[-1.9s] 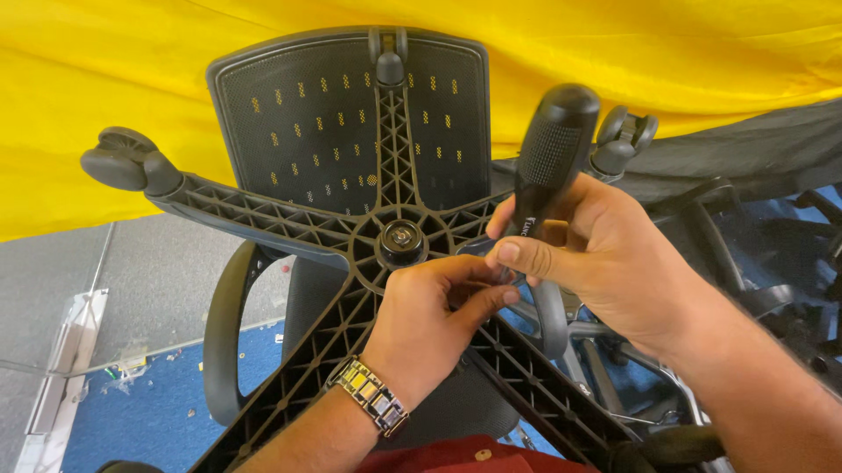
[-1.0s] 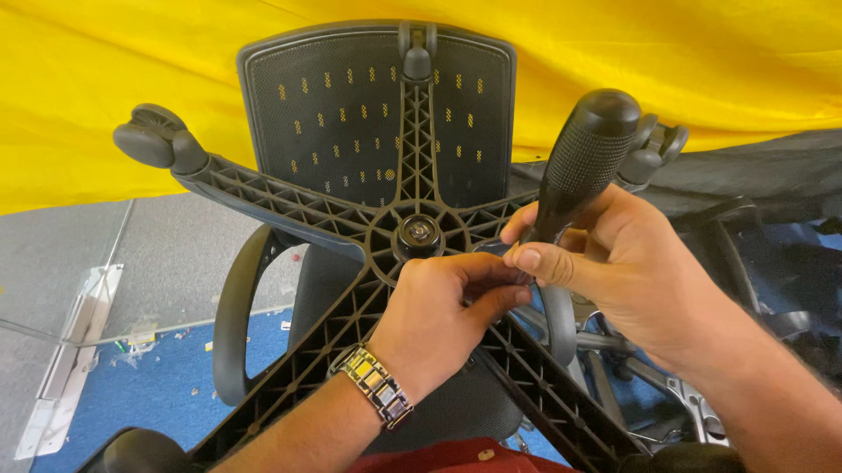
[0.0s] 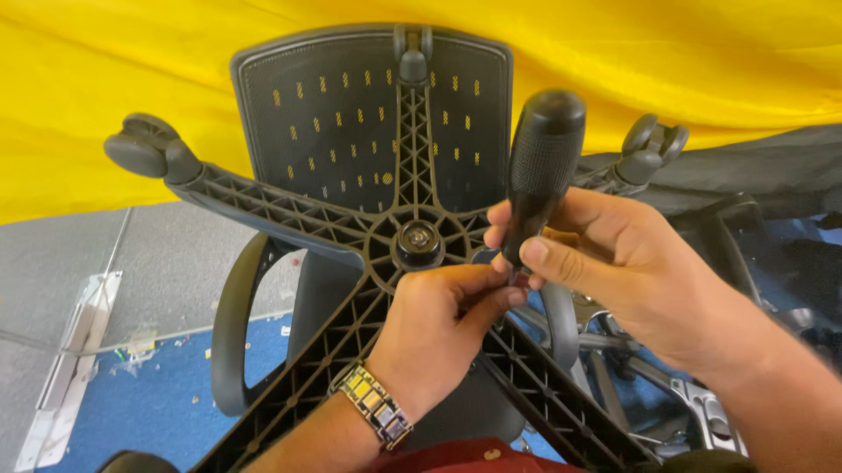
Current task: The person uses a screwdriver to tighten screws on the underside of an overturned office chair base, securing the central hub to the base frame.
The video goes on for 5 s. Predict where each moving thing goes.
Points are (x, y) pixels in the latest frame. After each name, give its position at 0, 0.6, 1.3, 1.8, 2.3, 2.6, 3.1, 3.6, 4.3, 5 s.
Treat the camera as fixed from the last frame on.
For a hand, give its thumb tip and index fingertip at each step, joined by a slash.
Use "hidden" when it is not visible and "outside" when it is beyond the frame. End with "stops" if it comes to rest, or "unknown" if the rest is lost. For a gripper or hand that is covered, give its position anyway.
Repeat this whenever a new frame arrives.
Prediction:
black-handled screwdriver: (534, 194) (558, 212) (537, 204) (563, 193) (620, 151) (581, 114) (554, 124) (544, 123) (536, 153) (537, 191)
black five-arm chair base with casters: (417, 246) (417, 246) (417, 246) (417, 246) (417, 246) (417, 246) (423, 226) (410, 232) (413, 219) (407, 238)
left hand: (509, 300)/(513, 288) (524, 307)/(509, 290) (506, 300)/(503, 292) (497, 298)/(500, 284) (469, 268)/(477, 252) (475, 233)/(480, 210) (502, 247)/(480, 231) (499, 305)/(467, 214) (422, 314)/(464, 242) (376, 318)/(453, 281)
right hand: (532, 249)/(503, 229) (512, 270)/(511, 244) (523, 263)/(494, 231) (516, 249)/(493, 227) (569, 181)/(548, 178) (531, 141)/(514, 135) (521, 148)/(504, 147) (509, 156)/(494, 160) (502, 187)/(491, 189) (487, 239)/(476, 235)

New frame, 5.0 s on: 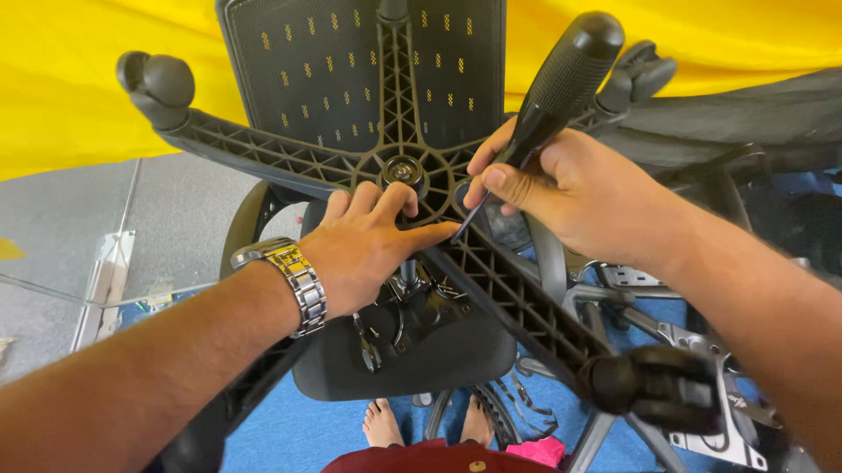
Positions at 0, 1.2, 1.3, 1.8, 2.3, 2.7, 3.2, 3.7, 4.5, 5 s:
black-handled screwdriver: (537, 125) (468, 113) (467, 121) (435, 127) (441, 128) (472, 131) (455, 146) (466, 143) (475, 155) (543, 85)
left hand: (376, 265)/(452, 228) (453, 238)/(445, 225) (453, 240)/(441, 235) (447, 245)/(447, 232) (452, 250)/(445, 243) (453, 245)/(452, 232) (457, 244)/(442, 246) (455, 240)/(447, 231) (456, 235)/(442, 249) (483, 206)/(470, 191)
right hand: (483, 176)/(474, 176) (453, 191)/(444, 143) (446, 205)/(433, 161) (442, 219)/(434, 206) (436, 220)/(429, 205) (438, 219)/(429, 202) (435, 229)/(440, 212) (440, 230)/(449, 217) (429, 233)/(461, 216) (469, 160)/(480, 120)

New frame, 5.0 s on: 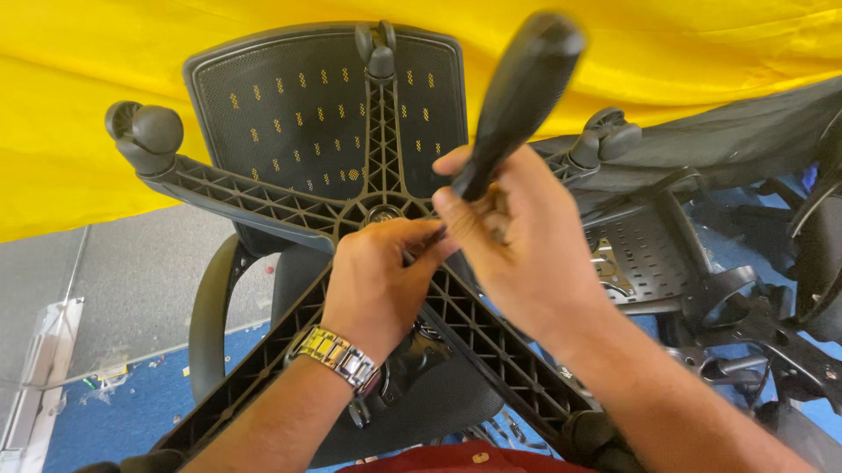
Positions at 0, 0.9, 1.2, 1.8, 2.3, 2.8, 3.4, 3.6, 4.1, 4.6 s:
black-handled screwdriver: (497, 134) (437, 72) (439, 99) (575, 185) (545, 146) (446, 122) (528, 74) (641, 96) (521, 179) (487, 170)
left hand: (454, 240)/(441, 226) (351, 66)/(359, 76) (369, 70)/(381, 86) (482, 143)/(490, 163) (396, 94)/(401, 107) (364, 104)/(376, 113) (409, 107)/(420, 128) (427, 155)/(432, 176) (376, 174)/(379, 161) (401, 187)/(408, 177)
right hand: (438, 202)/(444, 165) (387, 65)/(409, 51) (389, 94)/(408, 76) (518, 166)/(535, 165) (499, 137)/(510, 120) (411, 125)/(431, 96) (481, 78)/(486, 88) (589, 83)/(577, 103) (467, 182)/(483, 165) (444, 171)/(466, 157)

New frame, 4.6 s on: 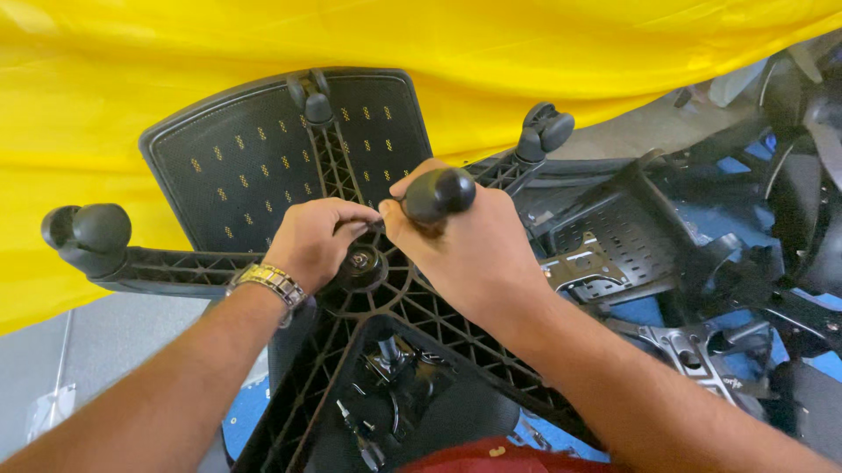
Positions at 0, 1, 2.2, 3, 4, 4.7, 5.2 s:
black-handled screwdriver: (425, 201) (404, 184) (371, 204) (377, 215) (375, 227) (358, 220) (368, 223)
left hand: (365, 226)/(371, 216) (375, 229)/(369, 214) (364, 232)/(364, 211) (369, 235)/(371, 204) (358, 238)/(360, 225) (355, 243)/(352, 233) (361, 244)/(363, 224)
right hand: (385, 208)/(406, 193) (379, 212)/(388, 180) (357, 241)/(378, 212) (367, 239)/(354, 220) (373, 255)/(345, 225) (342, 254)/(344, 215) (343, 252)/(363, 219)

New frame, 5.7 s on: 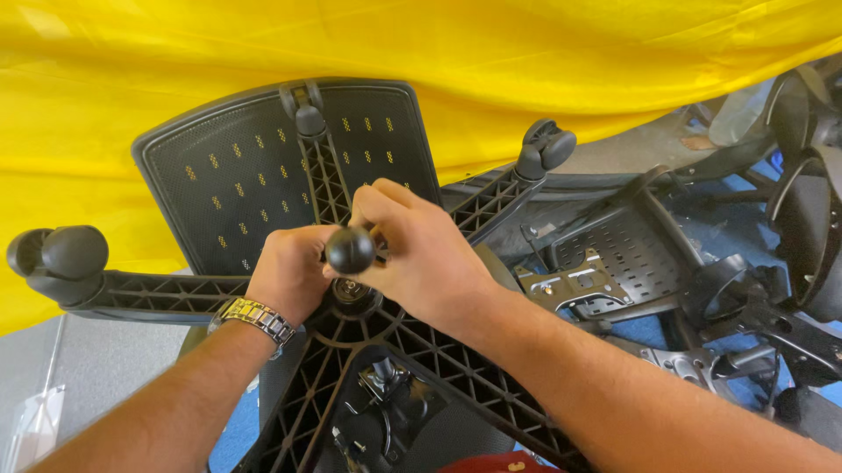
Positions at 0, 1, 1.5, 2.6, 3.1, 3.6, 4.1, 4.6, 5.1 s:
black-handled screwdriver: (349, 251) (345, 235) (357, 236) (353, 237) (359, 232) (351, 240) (357, 238) (351, 216) (348, 220)
right hand: (336, 267)/(362, 233) (338, 263)/(346, 230) (333, 267)/(352, 233) (332, 274)/(332, 241) (327, 265)/(347, 238) (334, 272)/(353, 241) (330, 276)/(325, 238) (343, 259)/(326, 226) (337, 252)/(332, 222)

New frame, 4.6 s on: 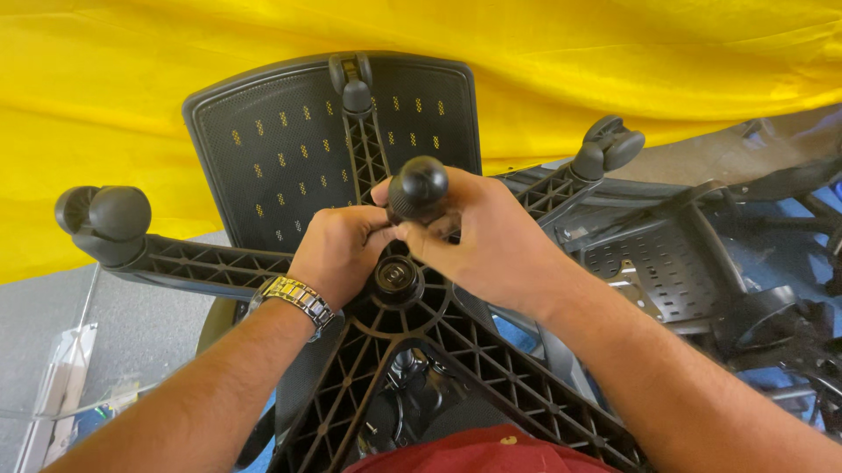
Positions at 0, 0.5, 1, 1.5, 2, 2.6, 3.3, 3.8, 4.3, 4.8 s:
right hand: (400, 239)/(385, 203) (395, 232)/(392, 199) (387, 240)/(404, 206) (379, 240)/(414, 205) (378, 243)/(394, 208) (401, 238)/(384, 199) (380, 239)/(409, 209) (388, 225)/(391, 194) (399, 235)/(401, 201) (394, 238)/(388, 217)

